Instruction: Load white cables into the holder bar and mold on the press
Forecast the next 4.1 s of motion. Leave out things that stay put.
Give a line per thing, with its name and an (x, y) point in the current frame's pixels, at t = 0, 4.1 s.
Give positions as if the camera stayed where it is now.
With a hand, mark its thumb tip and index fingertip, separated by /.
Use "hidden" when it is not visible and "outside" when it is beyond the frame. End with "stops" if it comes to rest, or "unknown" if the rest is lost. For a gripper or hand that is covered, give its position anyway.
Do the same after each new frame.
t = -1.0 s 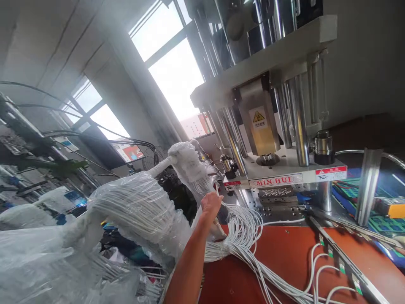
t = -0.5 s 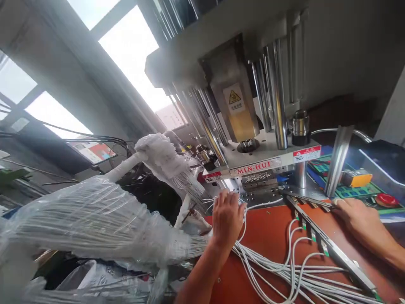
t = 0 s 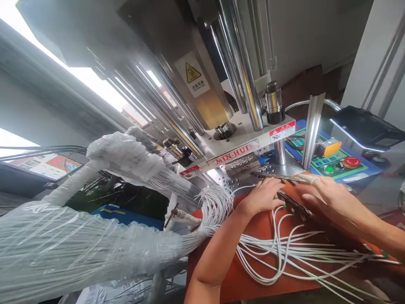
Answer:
long metal holder bar: (295, 205) (238, 162)
set of white cables with green connectors: (282, 232) (246, 193)
left hand: (284, 202)/(287, 187) (245, 178)/(239, 168)
right hand: (305, 195)/(301, 182) (263, 163)/(252, 162)

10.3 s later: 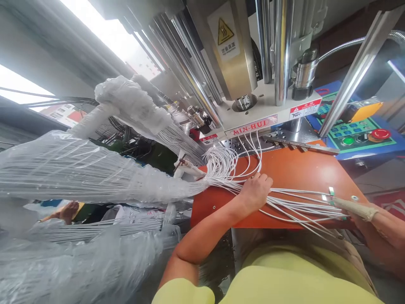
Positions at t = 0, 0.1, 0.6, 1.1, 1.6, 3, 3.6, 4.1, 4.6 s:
long metal holder bar: (300, 146) (300, 146) (300, 146) (300, 146) (300, 146) (300, 146) (300, 146) (300, 146) (289, 145)
set of white cables with green connectors: (288, 191) (288, 188) (293, 181) (293, 181) (292, 182) (279, 169) (273, 177) (273, 196) (270, 191)
left hand: (270, 189)/(269, 187) (269, 187)/(269, 186) (281, 194)/(281, 185) (279, 192)/(280, 182) (281, 195)/(279, 183) (266, 179)/(269, 176) (264, 187)/(267, 184) (258, 215)/(258, 208) (283, 182)/(285, 186)

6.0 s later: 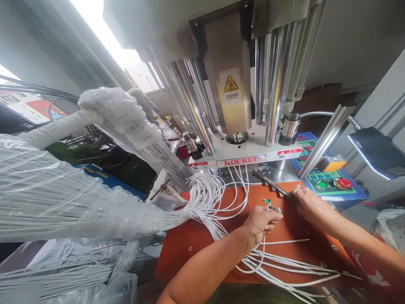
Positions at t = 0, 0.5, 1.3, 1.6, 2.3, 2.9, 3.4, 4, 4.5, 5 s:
set of white cables with green connectors: (265, 226) (268, 224) (269, 221) (269, 221) (266, 218) (265, 211) (267, 218) (268, 219) (267, 215) (266, 223)
left hand: (287, 216)/(276, 218) (292, 213)/(287, 216) (290, 213)/(280, 211) (291, 212)/(279, 210) (280, 199)/(276, 202) (278, 188)/(275, 191) (279, 202)/(280, 205) (279, 202)/(281, 203) (276, 191)/(275, 192) (290, 205)/(281, 195)
right hand: (304, 204)/(294, 200) (293, 208)/(281, 191) (294, 207)/(281, 194) (293, 207)/(282, 192) (284, 212)/(280, 196) (284, 211)/(280, 200) (284, 209)/(280, 200) (283, 209)/(279, 193) (282, 209)/(281, 200) (282, 209)/(285, 206)

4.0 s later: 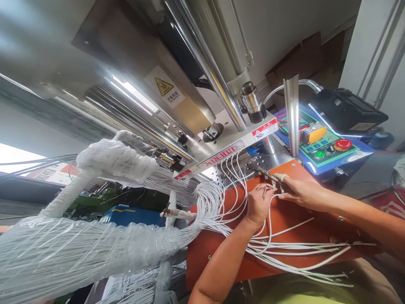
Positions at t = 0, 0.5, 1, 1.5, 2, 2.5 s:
left hand: (273, 189)/(277, 190) (265, 180)/(266, 181) (284, 189)/(273, 182) (269, 186)/(266, 185) (265, 186)/(265, 185) (267, 185)/(269, 185)
right hand: (280, 195)/(273, 180) (279, 194)/(279, 185) (280, 194)/(284, 189) (280, 195)/(277, 184) (280, 195)/(274, 177) (280, 195)/(279, 185)

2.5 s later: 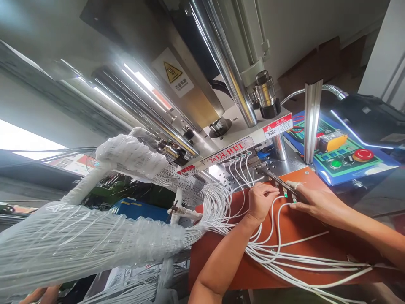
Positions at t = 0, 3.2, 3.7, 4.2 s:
left hand: (277, 192)/(280, 191) (274, 186)/(270, 190) stops

